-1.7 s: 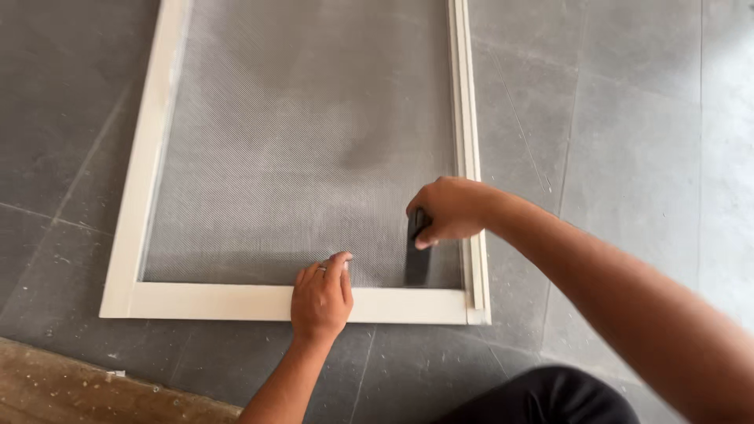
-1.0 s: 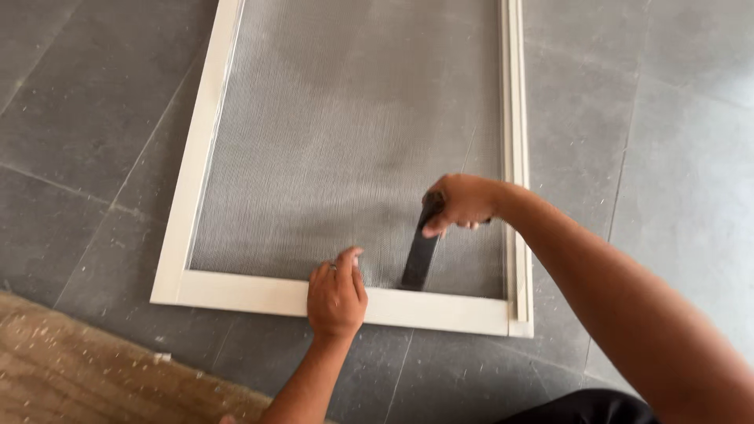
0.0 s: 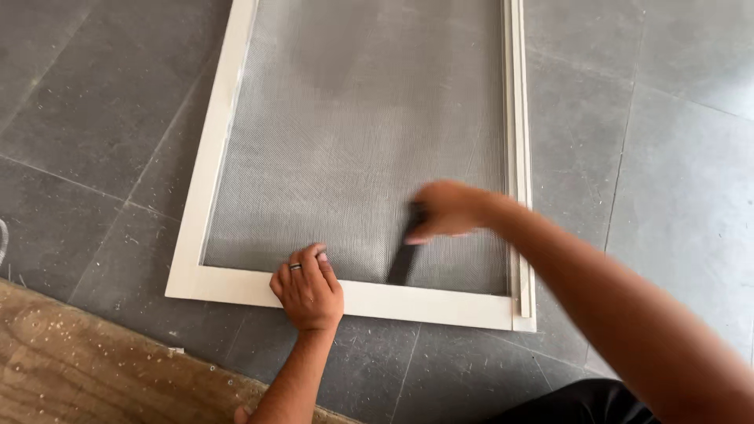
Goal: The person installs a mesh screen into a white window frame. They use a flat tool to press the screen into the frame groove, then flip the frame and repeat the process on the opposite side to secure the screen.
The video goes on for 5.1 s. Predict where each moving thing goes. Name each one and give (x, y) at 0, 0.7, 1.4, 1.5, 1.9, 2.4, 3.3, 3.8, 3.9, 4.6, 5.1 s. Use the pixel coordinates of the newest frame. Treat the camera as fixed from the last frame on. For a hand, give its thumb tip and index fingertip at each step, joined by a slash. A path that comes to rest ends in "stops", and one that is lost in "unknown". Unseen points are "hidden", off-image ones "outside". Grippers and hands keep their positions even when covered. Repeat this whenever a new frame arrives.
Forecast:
white window frame with mesh screen: (368, 124) (368, 124) (416, 86) (418, 91) (446, 78) (461, 74) (461, 74) (461, 74) (461, 74) (453, 127) (470, 131)
black L-shaped metal try square: (409, 241) (507, 252) (495, 249) (486, 245) (486, 212) (477, 205) (374, 126) (371, 159) (356, 162) (682, 267) (652, 237)
left hand: (324, 253)/(320, 245) (367, 323)/(360, 272) (350, 303)/(340, 248) (363, 308)/(355, 255) (433, 320)/(413, 280) (381, 248)/(385, 234) (317, 143)/(314, 118) (310, 139)/(299, 115) (308, 141)/(296, 117) (308, 178)/(270, 147) (314, 180)/(284, 161)
right hand: (407, 245)/(417, 228) (515, 254)/(513, 238) (497, 252)/(501, 244) (491, 246)/(497, 237) (503, 221)/(511, 217) (495, 204)/(496, 207) (390, 121)/(398, 123) (367, 146)/(382, 143) (362, 160)/(380, 150) (694, 288)/(698, 291) (670, 258)/(667, 263)

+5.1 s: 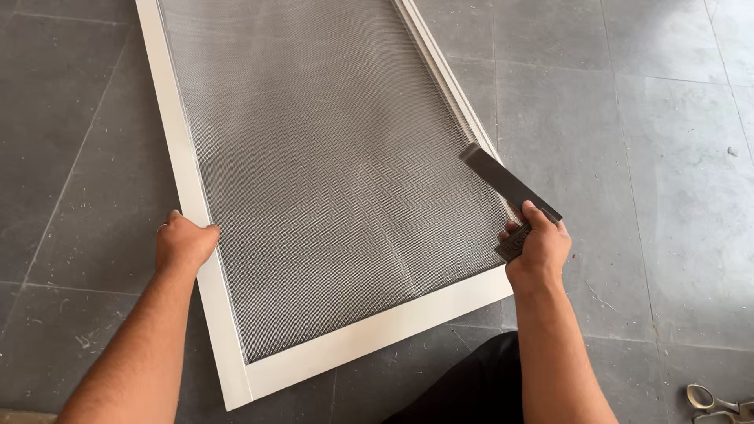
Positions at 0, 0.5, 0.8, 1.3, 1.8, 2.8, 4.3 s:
white window frame with mesh screen: (320, 147) (307, 114) (281, 104) (240, 105) (250, 96) (283, 181) (283, 181)
black L-shaped metal try square: (514, 191) (521, 232) (512, 214) (535, 182) (544, 158) (373, 258) (245, 293)
left hand: (214, 231)/(180, 222) (203, 204)/(178, 212) (180, 185)/(163, 192) (244, 235)/(247, 245) (291, 223)/(293, 238) (310, 294)/(299, 287) (171, 280)/(131, 269)
right hand: (531, 204)/(533, 209) (556, 247)/(538, 252) (544, 223)/(530, 232) (562, 194)/(541, 198) (574, 179)/(552, 180) (374, 231)/(387, 228) (240, 288)/(255, 261)

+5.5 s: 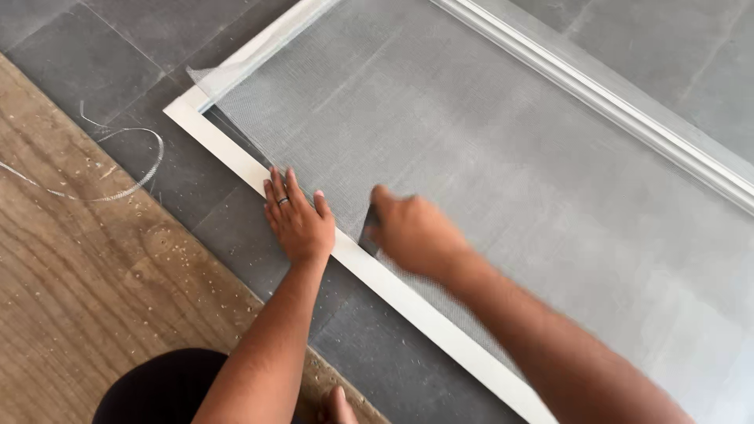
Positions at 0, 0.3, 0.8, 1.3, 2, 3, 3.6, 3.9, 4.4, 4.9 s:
black L-shaped metal try square: (371, 226) (423, 256) (440, 259) (393, 199) (371, 157) (335, 125) (306, 112) (273, 94) (269, 86) (258, 75)
left hand: (319, 194)/(286, 171) (315, 192)/(282, 169) (315, 192)/(283, 164) (307, 185)/(284, 163) (296, 143)/(252, 116) (278, 143)/(251, 119) (248, 132)/(229, 105) (252, 130)/(232, 104) (256, 129)/(229, 100) (259, 131)/(227, 101)
right hand: (383, 220)/(398, 205) (418, 247)/(429, 239) (446, 253)/(458, 251) (403, 182)/(413, 185) (380, 139)/(388, 145) (343, 107)/(353, 109) (320, 95)/(328, 100) (268, 77)/(283, 73) (269, 68)/(282, 66) (258, 56)/(267, 53)

